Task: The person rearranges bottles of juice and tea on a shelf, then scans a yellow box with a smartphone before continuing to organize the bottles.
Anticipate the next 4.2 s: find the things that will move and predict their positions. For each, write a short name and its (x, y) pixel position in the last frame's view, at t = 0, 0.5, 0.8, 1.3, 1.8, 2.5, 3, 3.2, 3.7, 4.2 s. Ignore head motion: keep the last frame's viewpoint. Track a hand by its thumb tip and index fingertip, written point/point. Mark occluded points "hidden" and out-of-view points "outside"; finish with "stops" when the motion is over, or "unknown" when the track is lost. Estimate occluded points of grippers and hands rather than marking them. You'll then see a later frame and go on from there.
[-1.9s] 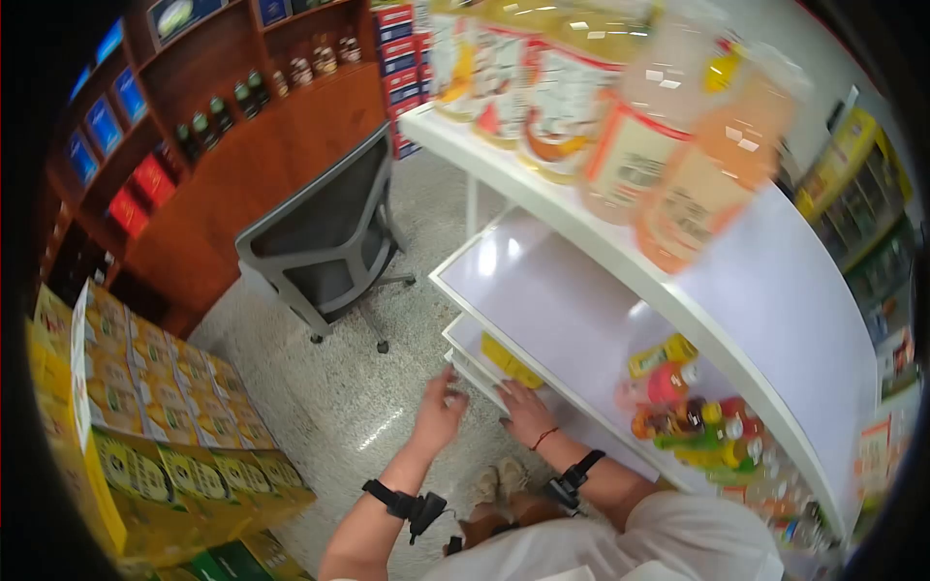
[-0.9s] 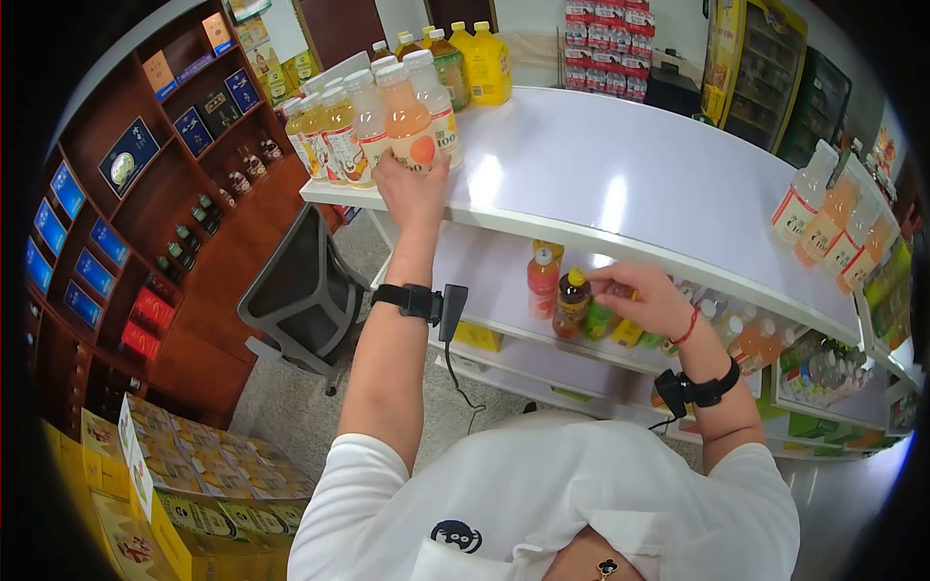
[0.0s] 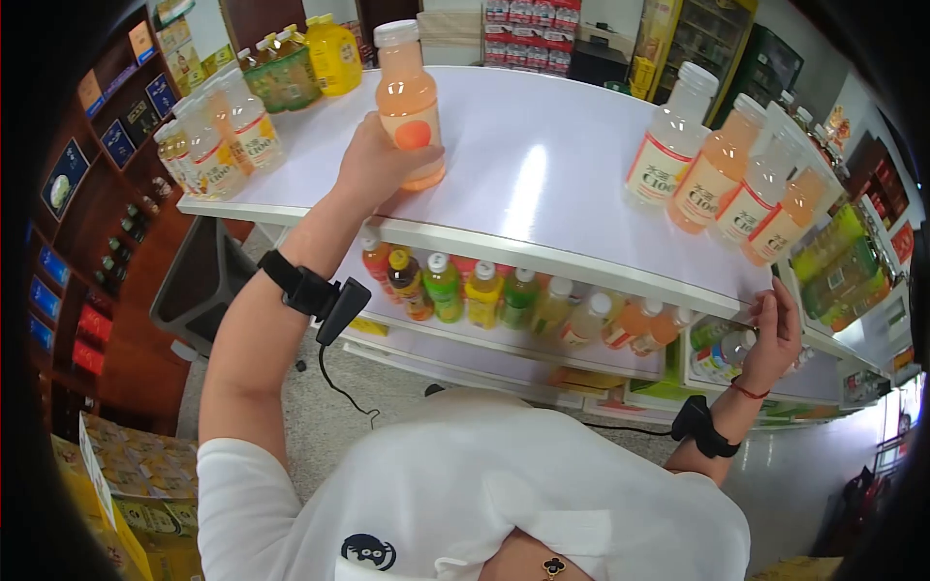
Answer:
orange C100 juice bottle: (410, 113) (581, 116) (595, 119) (604, 120) (607, 123) (613, 128) stops
left hand: (435, 144)/(413, 126) (616, 171)/(564, 131) (626, 175)/(576, 132) (630, 176)/(581, 132) unknown
right hand: (769, 298)/(774, 281) (780, 298)/(790, 287) (770, 295)/(777, 284) (773, 299)/(773, 288) (774, 300)/(773, 289) (773, 298)/(774, 289) (764, 292)/(765, 285) (762, 292)/(763, 286) (753, 298)/(756, 293) (753, 296)/(754, 290)

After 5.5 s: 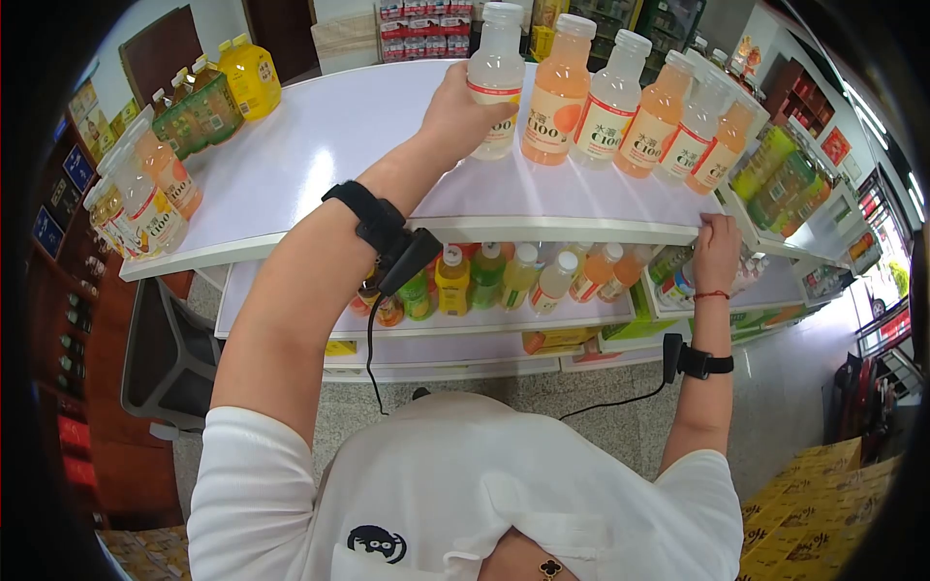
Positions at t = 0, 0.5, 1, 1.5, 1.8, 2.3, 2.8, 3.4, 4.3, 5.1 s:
white C100 juice bottle: (147, 208) (147, 208) (147, 208) (147, 208) (147, 208) (147, 208) (138, 201) (149, 188) (164, 186) (173, 180)
left hand: (514, 108)/(482, 73) (518, 111)/(485, 69) (518, 111)/(483, 72) (510, 125)/(490, 97) (510, 126)/(488, 97) (481, 138)/(448, 93) (166, 215)/(132, 207) (168, 215)/(131, 217) (181, 209)/(148, 209) (183, 230)/(170, 213)
right hand: (709, 225)/(706, 219) (710, 226)/(706, 218) (709, 226)/(706, 218) (710, 225)/(706, 218) (710, 226)/(706, 219) (710, 228)/(708, 219) (715, 224)/(713, 215) (716, 222)/(714, 213) (712, 223)/(711, 213) (216, 172)/(222, 152)

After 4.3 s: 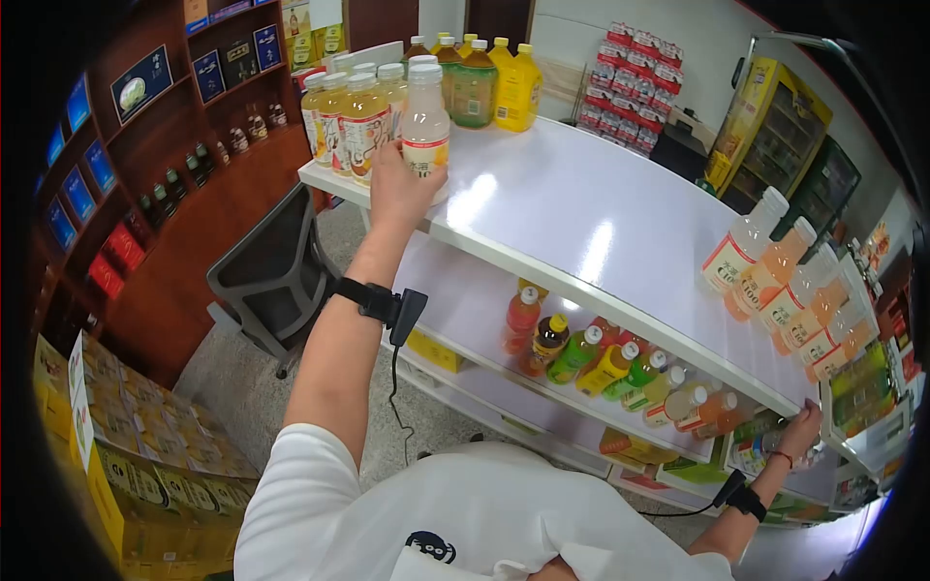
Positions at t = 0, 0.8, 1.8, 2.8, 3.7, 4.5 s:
orange C100 juice bottle: (427, 118) (427, 118) (435, 115) (671, 229) (674, 232) (705, 227)
left hand: (440, 169)/(400, 142) (429, 188)/(414, 161) (422, 188)/(413, 157) (427, 181)/(402, 150) (672, 268)/(659, 240) (699, 267)/(688, 245)
right hand: (808, 408)/(810, 399) (537, 177)/(539, 160) (445, 139)/(447, 131) (667, 252)/(682, 230) (750, 346)/(751, 347) (751, 346)/(753, 347)

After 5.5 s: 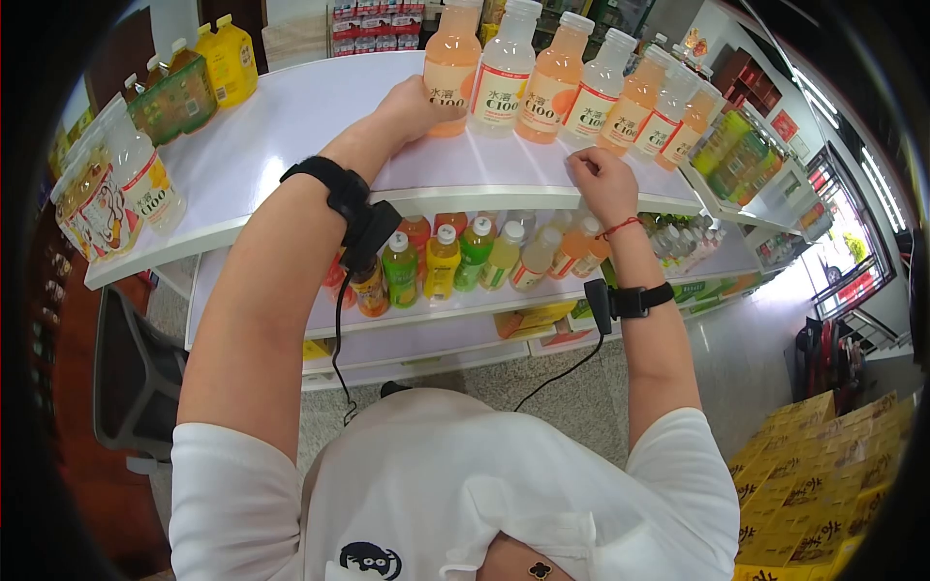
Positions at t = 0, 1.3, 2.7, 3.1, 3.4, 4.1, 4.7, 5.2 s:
white C100 juice bottle: (144, 179) (144, 179) (377, 71) (389, 68) stops
left hand: (463, 113)/(435, 99) (141, 189)/(112, 165) (388, 119)/(371, 97) (403, 113)/(388, 90) (403, 114)/(393, 88) (406, 113)/(396, 88) (409, 115)/(403, 89) (195, 203)/(190, 175)
right hand: (572, 162)/(576, 162) (575, 160)/(580, 161) (576, 162)/(579, 162) (577, 161)/(578, 161) (578, 160)/(579, 162) (577, 160)/(578, 161) (577, 161)/(580, 160) (594, 161)/(591, 160)

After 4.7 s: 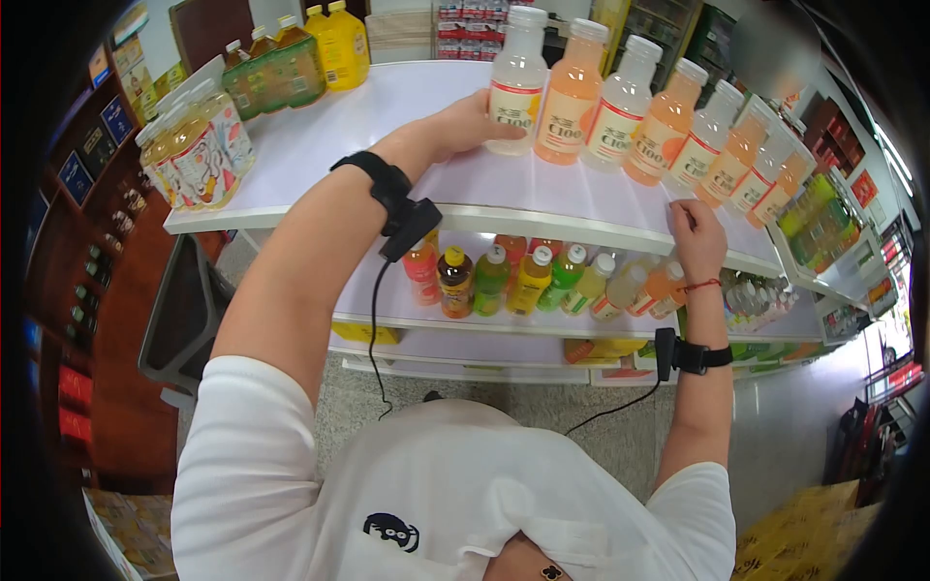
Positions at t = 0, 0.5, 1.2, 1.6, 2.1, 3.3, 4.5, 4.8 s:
tea bottle with orange-patterned label: (195, 161) (195, 161) (195, 161) (195, 161) (197, 157) (385, 84) (417, 90) (417, 90)
left hand: (529, 138)/(523, 110) (305, 181)/(302, 153) (166, 224)/(155, 207) (177, 215)/(162, 194) (179, 218)/(167, 193) (183, 216)/(177, 197) (169, 211)/(159, 191) (306, 166)/(308, 120)
right hand: (677, 209)/(679, 208) (691, 210)/(688, 209) (303, 171)/(300, 160) (218, 202)/(234, 164) (206, 195)/(232, 161) (384, 118)/(412, 113) (459, 164)/(468, 148) (488, 183)/(487, 170)

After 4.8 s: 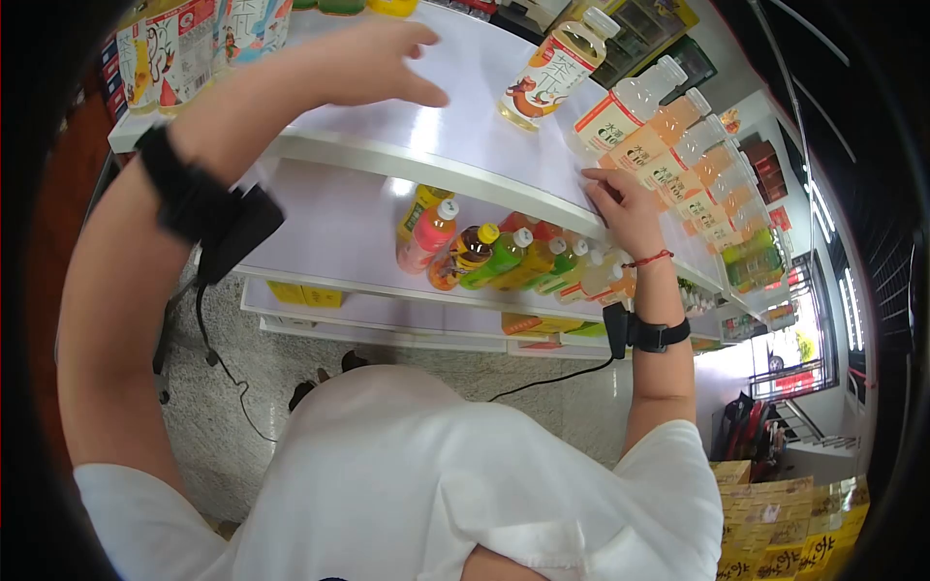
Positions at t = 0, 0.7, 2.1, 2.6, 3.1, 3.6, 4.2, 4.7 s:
tea bottle with orange-patterned label: (554, 73) (560, 78) (580, 84) stops
tea bottle with blue-patterned label: (253, 29) (253, 29) (253, 29) (253, 29) (253, 29) (253, 29) (253, 29) (263, 5)
left hand: (428, 98)/(426, 39) (552, 121)/(528, 86) (567, 129)/(535, 87) (566, 130)/(536, 89) (542, 113)/(527, 58) (157, 52)/(132, 33) (169, 88)/(144, 52) (148, 146)/(132, 93)
right hand: (591, 189)/(588, 175) (593, 198)/(592, 182) (592, 197)/(589, 183) (591, 196)/(588, 181) (593, 196)/(590, 182) (594, 189)/(590, 180) (533, 140)/(530, 123) (231, 43)/(283, 18)

